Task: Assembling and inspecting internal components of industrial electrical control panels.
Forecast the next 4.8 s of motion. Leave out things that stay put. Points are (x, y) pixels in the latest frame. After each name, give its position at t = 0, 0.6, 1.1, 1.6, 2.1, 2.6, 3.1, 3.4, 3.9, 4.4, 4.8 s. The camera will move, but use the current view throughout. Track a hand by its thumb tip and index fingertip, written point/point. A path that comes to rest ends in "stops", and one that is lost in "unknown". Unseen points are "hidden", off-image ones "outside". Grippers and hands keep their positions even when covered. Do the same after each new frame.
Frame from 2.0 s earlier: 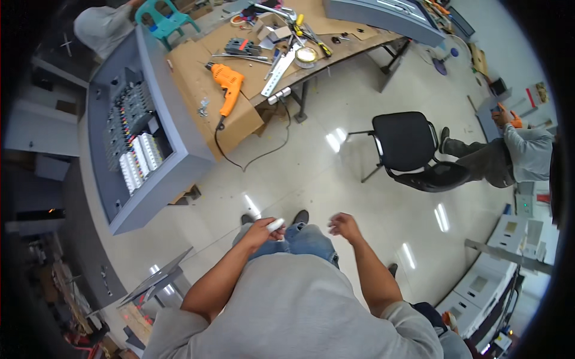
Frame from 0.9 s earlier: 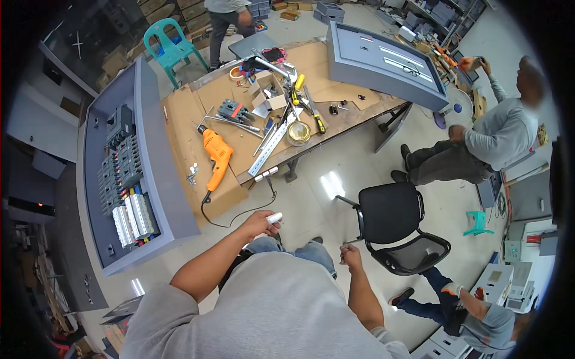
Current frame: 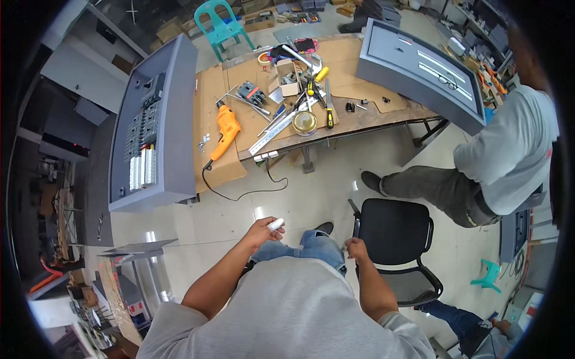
left hand: (278, 223)/(284, 225) (289, 280)/(294, 281) (358, 306)/(360, 307) (424, 335)/(419, 336) (474, 297)/(470, 299) (492, 256)/(490, 259) (452, 228)/(450, 228) (450, 229)/(449, 231) (482, 138)/(482, 140) (483, 187)/(479, 184) (498, 173)/(489, 183)
right hand: (346, 242)/(345, 244) (319, 291)/(321, 289) (367, 322)/(366, 322) (397, 347)/(396, 348) (420, 339)/(419, 339) (457, 316)/(455, 317) (490, 253)/(491, 250) (504, 212)/(503, 211) (509, 157)/(508, 158) (498, 83)/(497, 84) (484, 66)/(483, 66)

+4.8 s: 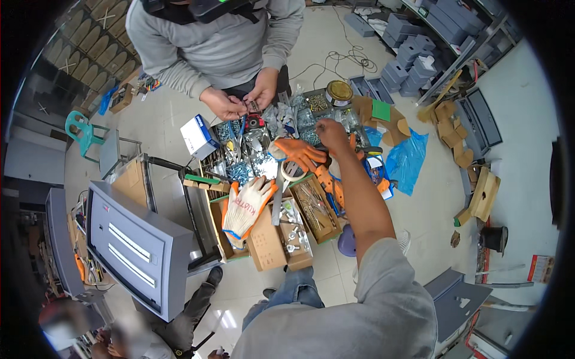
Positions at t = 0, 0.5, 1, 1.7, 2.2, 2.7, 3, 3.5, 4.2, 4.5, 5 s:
small metal nut: hidden hidden hidden hidden (225, 317) outside outside hidden hidden hidden outside
left hand: (221, 349)/(219, 347) (225, 350)/(228, 356) (227, 347)/(226, 349) (232, 339)/(235, 340) (212, 355)/(222, 352) outside outside outside outside outside outside
right hand: (318, 128)/(318, 127) (314, 119)/(312, 120) (307, 118)/(308, 120) (318, 110)/(320, 114) (225, 314)/(225, 315) outside outside outside outside outside outside

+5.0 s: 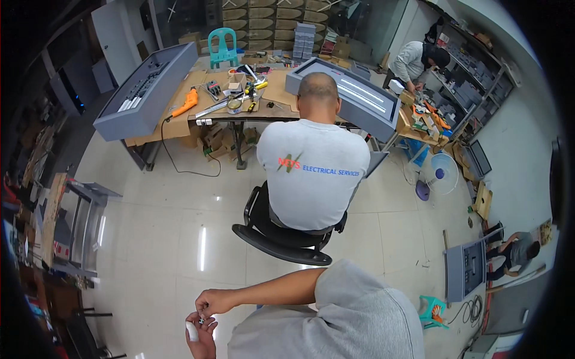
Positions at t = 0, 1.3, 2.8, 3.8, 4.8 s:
small metal nut: (201, 317) hidden hidden hidden (128, 98)
small steel bolt: (202, 322) (96, 189) hidden hidden hidden
left hand: (187, 323)/(196, 313) (93, 185)/(98, 188) (116, 144)/(120, 147) (118, 140)/(122, 144) (122, 142)/(125, 145)
right hand: (204, 316)/(204, 314) (103, 181)/(107, 183) (107, 74)/(108, 72) (112, 63)/(112, 60) (127, 98)/(128, 99)

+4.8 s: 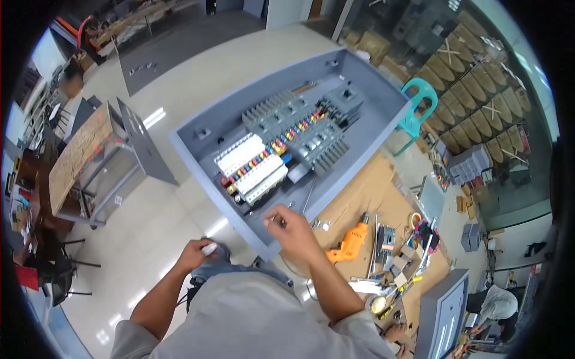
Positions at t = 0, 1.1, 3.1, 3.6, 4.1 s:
left hand: (214, 246)/(217, 247) (239, 230)/(245, 230) (241, 236)/(248, 236) (243, 238)/(250, 238) (239, 234)/(246, 234)

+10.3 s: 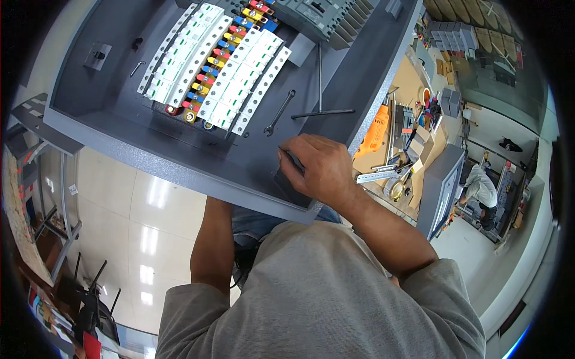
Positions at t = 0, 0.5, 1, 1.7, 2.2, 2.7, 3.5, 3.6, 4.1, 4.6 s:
small metal nut: (279, 147) hidden hidden hidden hidden (286, 130) (287, 128) hidden hidden hidden
right hand: (284, 154)/(290, 151) (254, 136)/(252, 130) (247, 121)/(251, 118) (263, 118)/(263, 109) (292, 140)/(301, 136) (290, 135)/(301, 133) (289, 134)/(301, 130) (284, 132)/(293, 126) (255, 129)/(257, 127) (250, 124)/(246, 118)

